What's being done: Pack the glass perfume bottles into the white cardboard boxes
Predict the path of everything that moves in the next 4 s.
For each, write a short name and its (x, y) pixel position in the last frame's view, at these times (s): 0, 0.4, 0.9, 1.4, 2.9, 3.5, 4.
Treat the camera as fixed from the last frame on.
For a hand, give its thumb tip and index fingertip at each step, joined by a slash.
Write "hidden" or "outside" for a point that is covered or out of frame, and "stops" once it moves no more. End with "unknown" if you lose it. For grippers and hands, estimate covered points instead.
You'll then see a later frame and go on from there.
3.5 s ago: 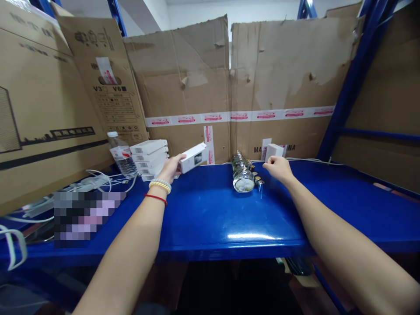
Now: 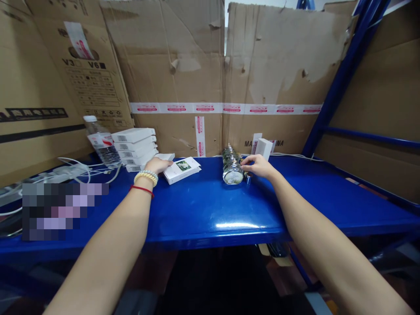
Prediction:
round glass perfume bottle: (232, 168) (232, 168) (227, 170) (222, 170) (220, 166) (218, 167) (206, 175)
left hand: (173, 164)/(168, 165) (191, 161)/(190, 160) (218, 179)/(220, 165) (215, 175)/(215, 169) (213, 171)/(214, 162) (209, 170)/(212, 164) (196, 178)/(200, 173)
right hand: (241, 168)/(241, 168) (241, 166)/(243, 170) (239, 152)/(234, 167) (244, 153)/(244, 162) (245, 149)/(237, 162) (246, 154)/(238, 167) (256, 172)/(251, 172)

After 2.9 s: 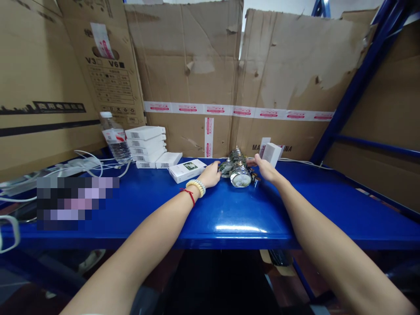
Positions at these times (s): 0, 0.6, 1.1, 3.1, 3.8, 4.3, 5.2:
round glass perfume bottle: (227, 168) (225, 168) (213, 175) (215, 182) (215, 182) (214, 181) (217, 179)
round glass perfume bottle: (241, 179) (241, 179) (241, 179) (245, 170) (238, 169) stops
left hand: (220, 172)/(221, 163) (217, 171)/(219, 165) (203, 178)/(207, 173) (242, 174)/(242, 167) (203, 160)/(204, 154) (212, 190)/(212, 177) (217, 188)/(212, 179)
right hand: (254, 153)/(244, 165) (254, 157)/(245, 170) (263, 176)/(258, 176) (255, 180)/(253, 170) (247, 176)/(251, 166) (265, 190)/(262, 186) (245, 184)/(241, 177)

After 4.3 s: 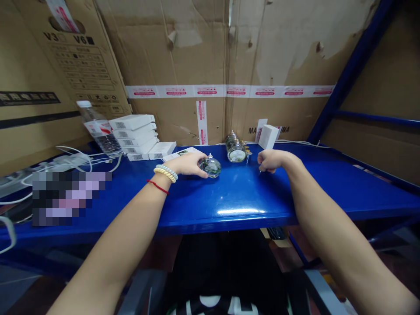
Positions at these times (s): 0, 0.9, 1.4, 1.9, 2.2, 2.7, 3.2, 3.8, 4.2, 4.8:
round glass perfume bottle: (211, 167) (214, 165) (214, 165) (216, 166) (217, 166) (219, 166) (219, 166) (219, 166) (220, 167) (225, 168)
small white spray nozzle: hidden (232, 173) (231, 170) (227, 162) (228, 160) (229, 164) (228, 165) (227, 162) (228, 161) (228, 155)
left hand: (209, 176)/(208, 163) (214, 174)/(209, 166) (215, 173)/(209, 168) (218, 175)/(211, 168) (216, 174)/(211, 167) (218, 175)/(212, 168) (218, 175)/(212, 168) (219, 175)/(212, 169) (220, 175)/(213, 169) (226, 177)/(219, 173)
right hand: (262, 172)/(259, 169) (242, 169)/(238, 161) (233, 171)/(230, 171) (229, 162)/(226, 162) (228, 165)/(226, 161) (229, 170)/(229, 168) (230, 172)/(227, 167) (228, 170)/(227, 165) (228, 165)/(227, 162) (229, 154)/(224, 152)

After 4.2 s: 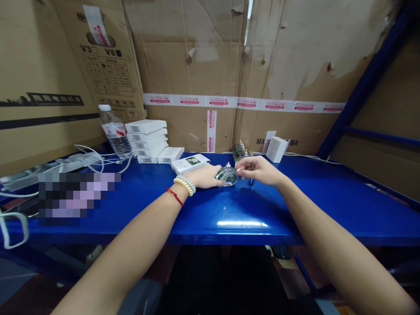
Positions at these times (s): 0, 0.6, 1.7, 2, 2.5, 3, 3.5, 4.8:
round glass perfume bottle: (227, 176) (232, 178) (236, 177) (238, 176) (238, 176) (229, 175) (227, 176) (234, 179)
shiny metal perfume cap: (251, 182) (251, 182) (251, 182) (251, 182) (251, 182) hidden hidden (237, 164)
small white spray nozzle: (237, 171) (237, 164) (239, 163) (240, 163) (239, 163) (234, 162) hidden hidden
left hand: (228, 184)/(220, 177) (234, 187)/(226, 182) (247, 188)/(230, 183) (249, 188)/(231, 185) (247, 188)/(231, 184) (234, 182)/(224, 181) (228, 181)/(225, 178) (233, 184)/(228, 179)
right hand: (237, 175)/(236, 171) (238, 164)/(233, 161) (239, 166)/(239, 166) (239, 165)/(240, 165) (239, 166)/(239, 164) (237, 168)/(231, 162) (238, 170)/(233, 167) (239, 164)/(232, 155)

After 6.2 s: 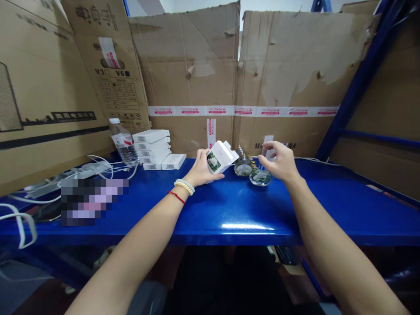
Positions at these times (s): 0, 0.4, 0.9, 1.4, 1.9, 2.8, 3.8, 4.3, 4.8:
white perfume box with green picture: (220, 158) (225, 173) (219, 174) (218, 173) (220, 173) (222, 171) (224, 190) (223, 188) (229, 179)
round glass perfume bottle: (260, 177) (260, 177) (260, 177) (260, 177) (260, 177) (260, 182) (237, 172) (235, 173) hidden
shiny metal perfume cap: (261, 164) (261, 164) (261, 164) (261, 164) (261, 164) (263, 169) (246, 163) (237, 164) hidden
left hand: (223, 177)/(212, 150) (231, 185)/(228, 159) (215, 166)/(227, 162) (215, 158)/(216, 158) (220, 170)/(213, 153) (222, 168)/(220, 162) (234, 175)/(232, 181) (232, 171)/(230, 180) (232, 169)/(229, 166)
right hand: (258, 157)/(259, 148) (233, 175)/(234, 164) (229, 173)/(221, 169) (227, 181)/(217, 166) (268, 157)/(268, 156) (260, 181)/(267, 177) (234, 168)/(241, 168) (232, 169)/(235, 164) (247, 161)/(248, 156)

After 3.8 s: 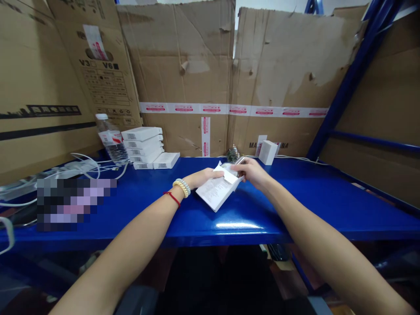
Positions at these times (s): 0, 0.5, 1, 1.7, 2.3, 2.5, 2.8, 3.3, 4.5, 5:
white perfume box with green picture: (217, 189) (217, 187) (223, 178) (220, 177) (220, 179) (221, 178) (220, 178) (220, 178) (220, 181) (220, 183)
shiny metal perfume cap: (240, 162) (231, 163) hidden hidden hidden hidden hidden hidden hidden hidden
left hand: (228, 174)/(226, 180) (226, 170)/(224, 180) (226, 168)/(223, 165) (223, 171)/(218, 158) (219, 171)/(214, 168) (217, 163)/(218, 161) (218, 167)/(219, 150) (210, 166)/(220, 156) (215, 168)/(215, 166) (215, 180)/(212, 171)
right hand: (228, 167)/(235, 167) (226, 168)/(229, 163) (241, 160)/(242, 155) (232, 170)/(237, 169) (234, 168)/(233, 160) (239, 160)/(234, 158) (230, 166)/(229, 158) (230, 167)/(226, 157) (228, 168)/(224, 167) (226, 181)/(224, 171)

